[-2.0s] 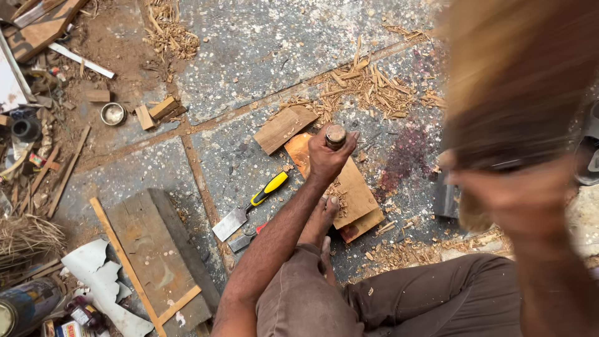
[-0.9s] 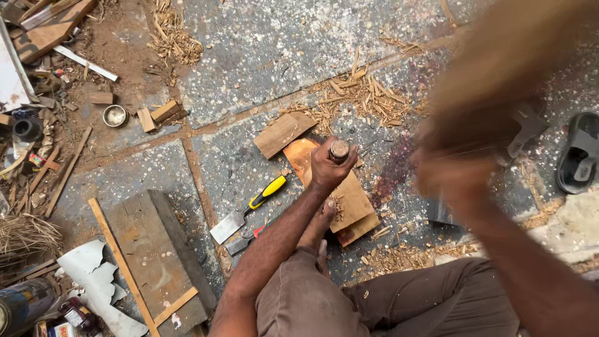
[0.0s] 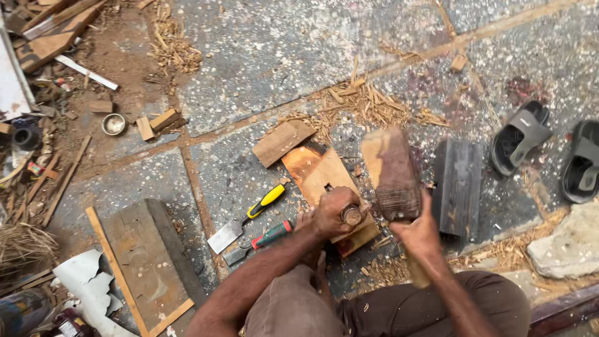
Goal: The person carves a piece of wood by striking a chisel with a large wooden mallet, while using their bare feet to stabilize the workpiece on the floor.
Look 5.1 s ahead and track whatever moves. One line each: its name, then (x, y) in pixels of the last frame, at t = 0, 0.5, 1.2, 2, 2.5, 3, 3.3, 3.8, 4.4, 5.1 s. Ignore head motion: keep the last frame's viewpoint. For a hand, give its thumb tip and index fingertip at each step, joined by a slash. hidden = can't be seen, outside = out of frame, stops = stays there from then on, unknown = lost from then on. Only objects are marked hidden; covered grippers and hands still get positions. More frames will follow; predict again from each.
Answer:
large wooden mallet: (397, 187) (393, 210) (390, 210) (391, 207) (392, 208) (481, 144) (377, 143) (518, 200) (505, 131) (474, 133)
wooden-handled chisel: (348, 213) (334, 190) (305, 155) (307, 142) (298, 150) (324, 163) (328, 171) (329, 168) (327, 175) (327, 181)
left hand: (356, 217)/(354, 201) (341, 167)/(338, 171) (322, 141)/(317, 148) (325, 123)/(320, 131) (314, 135)/(311, 142) (345, 154)/(333, 159) (347, 162)/(335, 167) (348, 162)/(335, 166) (346, 168)/(333, 168) (345, 174)/(333, 175)
right hand: (390, 224)/(422, 184) (379, 233)/(378, 235) (380, 233)/(378, 231) (379, 231)/(379, 229) (381, 231)/(379, 229) (434, 181)/(444, 172) (401, 179)/(413, 137) (450, 179)/(521, 119) (430, 196)/(491, 129) (423, 209)/(471, 152)

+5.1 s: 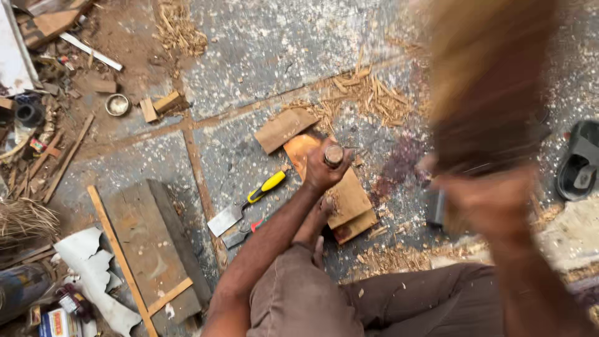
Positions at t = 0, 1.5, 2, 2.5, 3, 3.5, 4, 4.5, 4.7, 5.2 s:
large wooden mallet: (489, 103) (392, 191) (422, 159) (365, 161) (397, 197) (394, 191) stops
wooden-handled chisel: (332, 158) (318, 133) (334, 157) (323, 138) (312, 120) (319, 131) (319, 130) (326, 131) (333, 122) (327, 117)
left hand: (351, 152)/(339, 152) (339, 123)/(332, 128) (354, 148)/(345, 153) (346, 156)/(343, 140) (329, 106)/(321, 112) (340, 121)/(333, 125) (338, 115)/(331, 120) (345, 123)/(339, 129) (354, 108)/(345, 112) (342, 99)/(335, 102)
right hand: (431, 180)/(484, 123) (380, 214)/(378, 210) (397, 194)/(407, 174) (383, 198)/(399, 139) (387, 220)/(386, 218) (381, 214)/(380, 214) stops

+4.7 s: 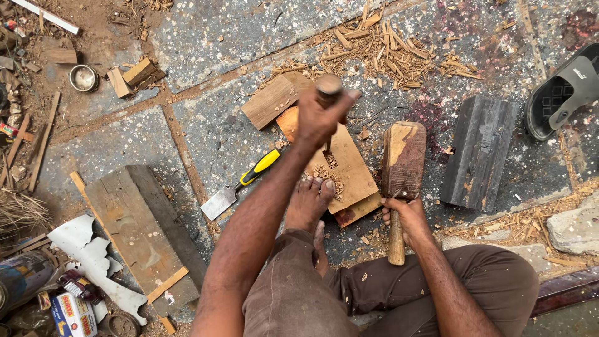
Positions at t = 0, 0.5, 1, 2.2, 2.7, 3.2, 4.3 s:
large wooden mallet: (403, 175) (404, 175) (524, 117) (359, 118) (393, 105) (443, 87) (401, 176)
wooden-handled chisel: (328, 108) (320, 101) (321, 110) hidden (336, 127) (334, 136) (316, 104)
left hand: (352, 91)/(342, 94) (338, 79)/(330, 81) (348, 104)/(340, 107) (348, 125)/(341, 126) (359, 118)/(345, 122) (354, 128)/(345, 126) (328, 81)/(318, 82)
right hand: (385, 202)/(384, 201) (387, 202)/(386, 200) (442, 174)/(446, 171) (401, 164)/(433, 82) (460, 156)/outside (422, 178)/(505, 77) (388, 205)/(386, 205)

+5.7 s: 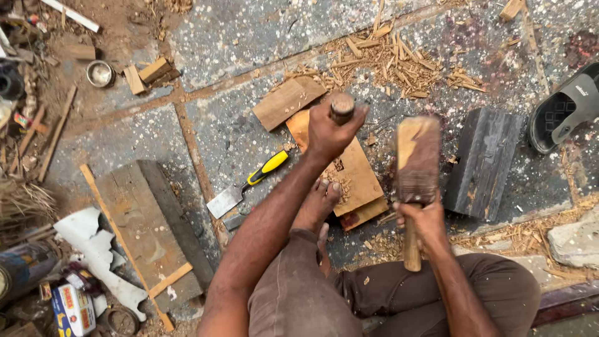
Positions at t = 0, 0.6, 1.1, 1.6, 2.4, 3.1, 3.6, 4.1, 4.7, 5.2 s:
large wooden mallet: (417, 176) (563, 93) outside (417, 122) (412, 173) (406, 189) (559, 117) (376, 135) (401, 187) (404, 185)
wooden-handled chisel: (340, 114) (344, 137) (341, 145) (338, 161) (334, 142) (337, 130) (362, 137) (318, 131) (270, 124) (281, 176)
left hand: (362, 109)/(354, 110) (369, 127)/(360, 129) (371, 131)/(355, 134) (364, 147)/(353, 150) (359, 137)/(347, 138) (354, 127)/(341, 135) (378, 136)/(367, 134) (357, 152)/(342, 140) (289, 128)/(270, 129) (294, 190)/(290, 174)
right hand: (400, 205)/(419, 186) (449, 160)/(485, 100) (483, 194)/(578, 117) (412, 198)/(479, 121) (400, 212)/(434, 178) (389, 213)/(388, 209) (475, 155)/(487, 147) (415, 187)/(432, 134) (391, 213)/(390, 209) (390, 211)/(387, 208)

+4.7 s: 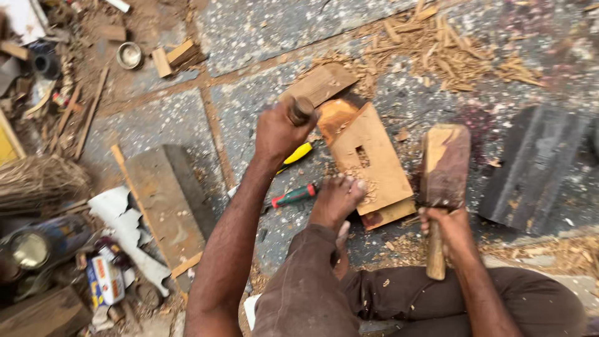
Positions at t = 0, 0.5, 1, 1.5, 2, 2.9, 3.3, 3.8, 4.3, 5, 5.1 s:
large wooden mallet: (444, 183) (448, 182) (447, 180) (446, 179) (446, 178) (446, 178) (445, 178) (473, 161) (487, 130) (532, 106) outside
wooden-handled chisel: (296, 114) (304, 168) (296, 178) stops
chisel with red and green handle: (284, 199) (284, 199) (285, 203) (309, 147) (403, 132) (396, 125) (395, 134) (391, 140) (384, 145) (376, 136) (383, 141)
left hand: (321, 114)/(300, 113) (322, 179)/(319, 161) (314, 203)/(310, 199) (343, 153)/(318, 137) (432, 136)/(411, 137) (429, 123)/(414, 127) (428, 133)/(409, 136) (420, 134)/(400, 145) (416, 134)/(400, 136) (407, 128)/(386, 139) (412, 134)/(389, 143)
right hand: (428, 211)/(427, 206) (426, 209)/(424, 204) (425, 207)/(425, 204) (425, 208)/(423, 204) (423, 206)/(423, 203) (424, 205)/(422, 202) (423, 206)/(421, 203) (444, 202)/(484, 173) (487, 203)/(567, 128) (477, 213)/(541, 165) (505, 197)/(513, 189)

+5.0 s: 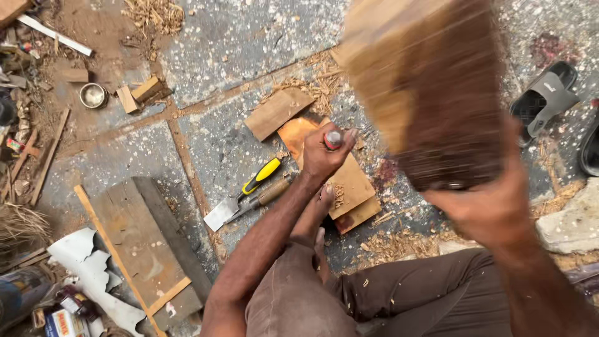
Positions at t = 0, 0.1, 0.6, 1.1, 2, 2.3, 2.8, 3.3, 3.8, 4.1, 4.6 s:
large wooden mallet: (435, 98) (489, 102) (499, 112) (398, 128) (341, 144) (397, 166) (434, 153) (414, 122) (437, 118) (403, 120) (404, 166)
chisel with red and green handle: (331, 143) (338, 146) (342, 146) (342, 150) (320, 139) (314, 136) (335, 145) (342, 155) (342, 161) (334, 163) (311, 140)
left hand: (356, 135)/(341, 146) (360, 138)/(343, 148) (367, 138)/(348, 148) (364, 145)/(359, 142) (348, 149)/(339, 158) (326, 112)/(320, 129) (363, 140)/(346, 150) (366, 147)/(349, 154) (361, 155)/(345, 163) (353, 165)/(344, 163) (323, 118)/(317, 131)
right hand: (418, 186)/(449, 138) (436, 173)/(439, 164) (427, 193)/(442, 167) (421, 181)/(455, 116) (396, 195)/(396, 136) (392, 223)/(426, 171) (412, 212)/(442, 171) (410, 190)/(449, 132) (419, 177)/(421, 131) (409, 194)/(450, 128) (395, 210)/(431, 168)

